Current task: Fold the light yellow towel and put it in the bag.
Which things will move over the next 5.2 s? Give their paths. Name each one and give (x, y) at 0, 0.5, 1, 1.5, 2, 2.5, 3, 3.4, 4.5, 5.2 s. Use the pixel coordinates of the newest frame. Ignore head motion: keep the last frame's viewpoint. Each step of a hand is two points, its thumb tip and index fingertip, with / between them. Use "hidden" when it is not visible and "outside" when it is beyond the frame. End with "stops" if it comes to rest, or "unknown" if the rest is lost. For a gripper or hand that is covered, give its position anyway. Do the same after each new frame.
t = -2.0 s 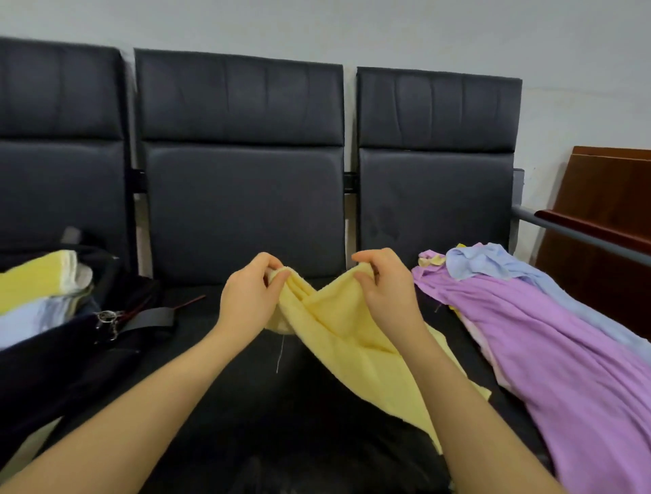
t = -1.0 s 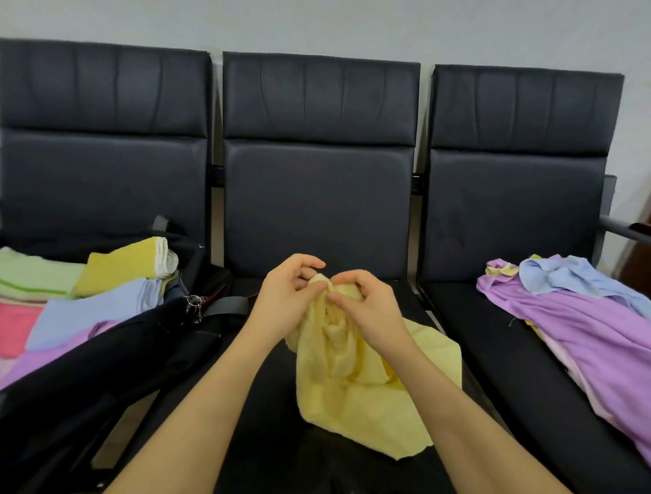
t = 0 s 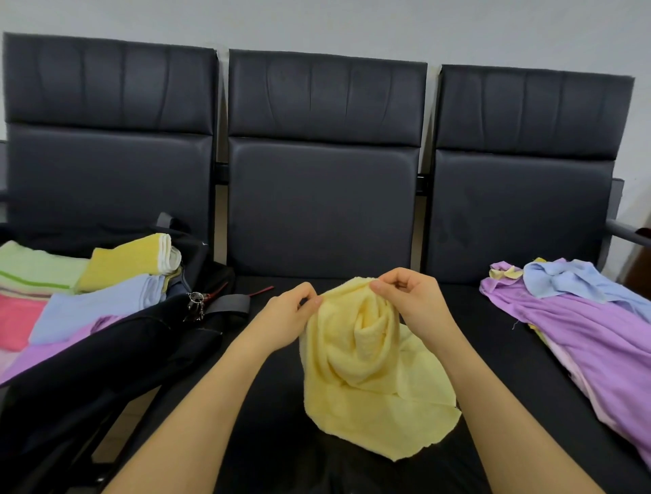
light yellow towel: (371, 369) (378, 380) (378, 376) (357, 365) (355, 367) (350, 366) (345, 299) (350, 255) (348, 300) (359, 272)
left hand: (321, 296)/(318, 309) (339, 312)/(343, 339) (330, 295)/(335, 286) (278, 294)/(275, 264) (254, 278)/(255, 262) (233, 255)/(233, 236) (232, 154)/(217, 106) (206, 132)/(208, 99) (218, 144)/(222, 153) (194, 105)/(198, 119)
right hand: (372, 282)/(372, 287) (388, 300)/(383, 305) (403, 302)/(394, 295) (420, 287)/(413, 283) (431, 288)/(434, 264) (448, 260)/(445, 250) (473, 160)/(502, 126) (495, 152)/(519, 101) (506, 171)/(499, 169) (541, 142)/(533, 144)

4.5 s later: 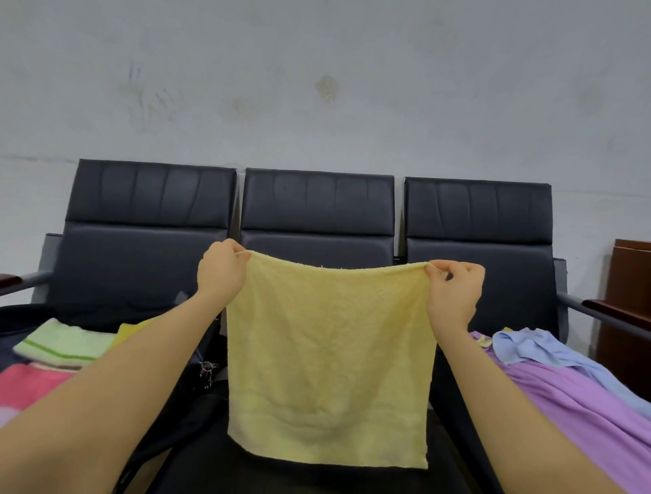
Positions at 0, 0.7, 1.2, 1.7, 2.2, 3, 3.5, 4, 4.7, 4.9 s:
light yellow towel: (331, 362) (337, 341) (333, 368) (337, 284) (338, 402) (329, 427) (332, 432) (324, 427) (324, 427) (318, 426)
left hand: (242, 249)/(243, 255) (229, 229)/(231, 236) (236, 254)/(233, 265) (253, 247)/(256, 251) (243, 355)/(246, 362) (251, 398)/(246, 395) (288, 418)/(282, 393) (298, 429)/(295, 405) (268, 413)/(261, 389) (264, 421)/(258, 397)
right hand: (435, 267)/(431, 265) (450, 251)/(445, 252) (438, 262)/(436, 274) (425, 251)/(419, 258) (429, 351)/(424, 358) (399, 373)/(400, 383) (392, 407)/(388, 396) (358, 418)/(355, 401) (356, 416)/(351, 393) (341, 426)/(333, 406)

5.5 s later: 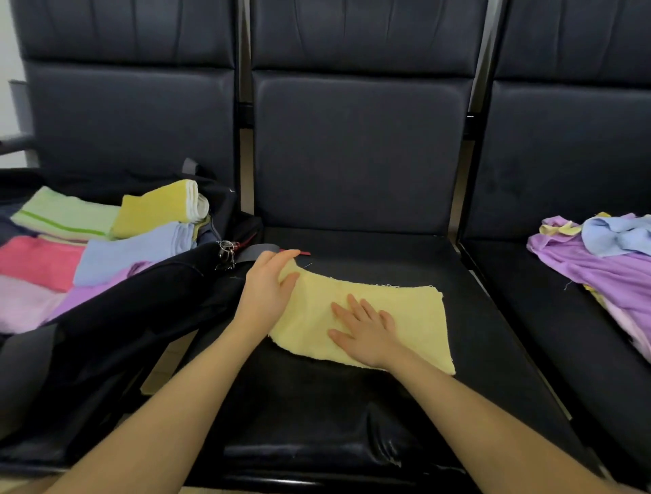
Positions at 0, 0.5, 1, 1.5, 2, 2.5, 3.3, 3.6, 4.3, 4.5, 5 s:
light yellow towel: (351, 321) (377, 332) (378, 328) (365, 325) (365, 325) (365, 323) (382, 321) (382, 324) (378, 323) (375, 325) (369, 336)
left hand: (293, 271)/(295, 247) (367, 270)/(365, 246) (360, 325)/(356, 302) (346, 326)/(343, 298) (345, 322)/(343, 295) (339, 349)/(339, 346) (350, 349)/(345, 329) (346, 332)/(348, 320) (344, 292)/(335, 280) (343, 292)/(337, 277) (340, 301)/(338, 280)
right hand: (330, 328)/(332, 304) (425, 300)/(415, 307) (407, 308)/(403, 288) (393, 310)/(409, 279) (387, 322)/(391, 298) (377, 350)/(379, 350) (417, 343)/(415, 341) (422, 367)/(424, 354) (420, 303)/(424, 294) (410, 308)/(419, 294) (401, 323)/(402, 307)

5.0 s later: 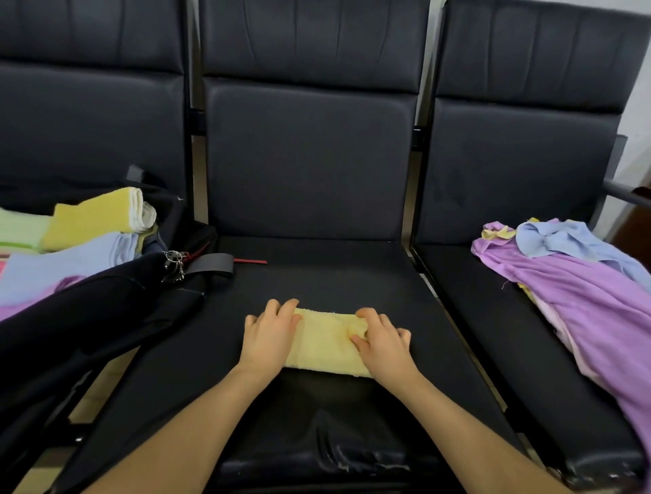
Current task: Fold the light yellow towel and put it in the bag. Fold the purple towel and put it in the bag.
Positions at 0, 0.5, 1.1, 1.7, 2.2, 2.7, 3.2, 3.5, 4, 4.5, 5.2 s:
light yellow towel: (325, 342) (271, 277) (77, 251) (80, 302) (106, 306) (99, 296) (51, 290) stops
purple towel: (590, 311) (590, 311) (590, 311) (590, 311) (590, 311) (590, 311) (590, 311) (590, 311) (590, 311) outside outside
left hand: (294, 309)/(293, 288) (211, 261)/(211, 234) outside outside/(2, 277) (44, 295)/(58, 268) (12, 281)/(39, 262) (202, 241)/(212, 222) (376, 260)/(383, 242) (554, 290)/(555, 287) (576, 314)/(567, 321) (480, 267)/(476, 288)
right hand: (355, 328)/(356, 312) (293, 263)/(293, 245) (43, 199)/(56, 187) (59, 254)/(79, 257) (68, 280)/(65, 261) (77, 266)/(91, 276) (248, 248)/(251, 236) (426, 271)/(422, 264) (607, 316)/(621, 296) (615, 314)/(609, 323) (528, 284)/(523, 292)

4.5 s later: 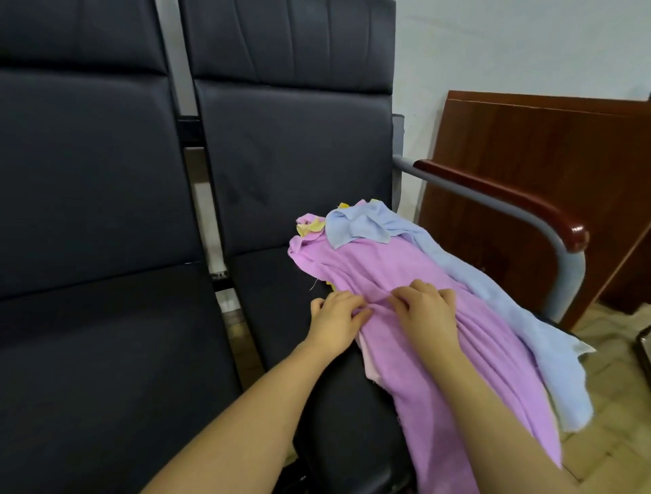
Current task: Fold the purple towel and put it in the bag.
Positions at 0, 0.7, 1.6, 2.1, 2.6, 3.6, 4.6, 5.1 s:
purple towel: (458, 351) (374, 393) (346, 432) (215, 453) (33, 437) outside outside outside
left hand: (368, 306)/(365, 313) (250, 288)/(249, 315) (274, 306)/(266, 314) (108, 287)/(113, 290) outside outside outside outside
right hand: (396, 297)/(395, 306) (294, 300)/(296, 308) (368, 311)/(360, 298) (220, 280)/(204, 261) (37, 294)/(4, 297) (22, 336)/(4, 337) (36, 288)/outside outside

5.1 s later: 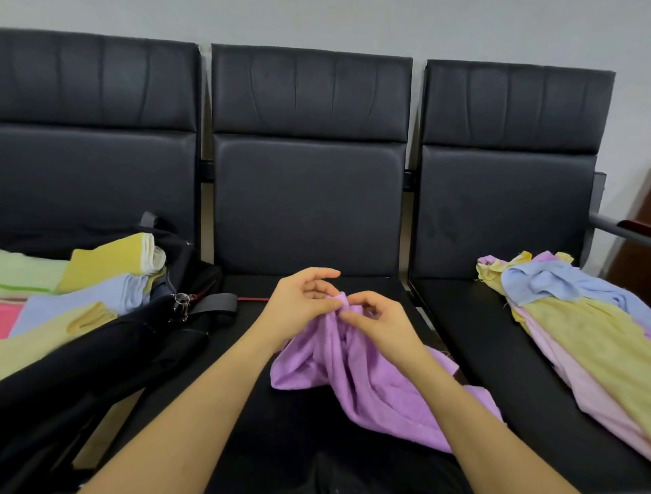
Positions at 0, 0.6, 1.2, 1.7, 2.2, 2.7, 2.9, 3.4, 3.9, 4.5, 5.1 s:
purple towel: (366, 377) (365, 372) (362, 335) (348, 282) (334, 302) (321, 293) (317, 280) (319, 286) (314, 272) (319, 297) (316, 288)
left hand: (337, 304)/(340, 274) (326, 292)/(331, 294) (282, 243)/(300, 234) (285, 166)/(273, 109) (187, 138)/(202, 130) (179, 175)/(185, 147) (185, 148)/(180, 130) (169, 156)/(176, 123) (162, 111)/(170, 135) (164, 152)/(176, 157) (143, 106)/(152, 142)
right hand: (341, 313)/(339, 304) (358, 299)/(355, 301) (392, 250)/(386, 233) (458, 135)/(471, 108) (479, 144)/(467, 132) (458, 181)/(459, 149) (467, 148)/(455, 141) (461, 154)/(465, 123) (471, 136)/(459, 139) (482, 158)/(469, 152) (502, 129)/(488, 153)

